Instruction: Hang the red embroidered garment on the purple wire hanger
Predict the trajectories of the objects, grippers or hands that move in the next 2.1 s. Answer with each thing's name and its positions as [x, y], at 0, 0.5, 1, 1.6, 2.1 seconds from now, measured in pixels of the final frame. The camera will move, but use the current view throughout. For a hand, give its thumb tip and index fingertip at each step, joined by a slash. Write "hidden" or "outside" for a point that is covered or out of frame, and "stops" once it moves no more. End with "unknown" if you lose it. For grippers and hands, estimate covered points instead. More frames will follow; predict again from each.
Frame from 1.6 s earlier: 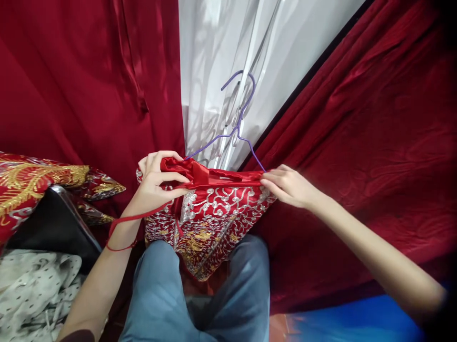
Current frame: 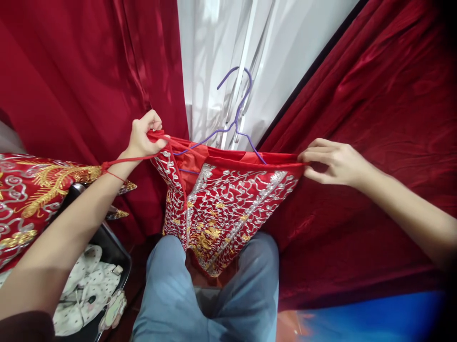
red embroidered skirt: [220, 204] [218, 202] [215, 207] [214, 213] [217, 205]
left hand: [172, 136]/[152, 131] [188, 130]/[176, 129] [196, 150]/[187, 154] [207, 166]/[200, 164] [206, 168]/[197, 169]
right hand: [302, 167]/[301, 168] [287, 150]/[297, 156] [253, 171]/[257, 158] [217, 158]/[211, 156] [185, 213]/[189, 215]

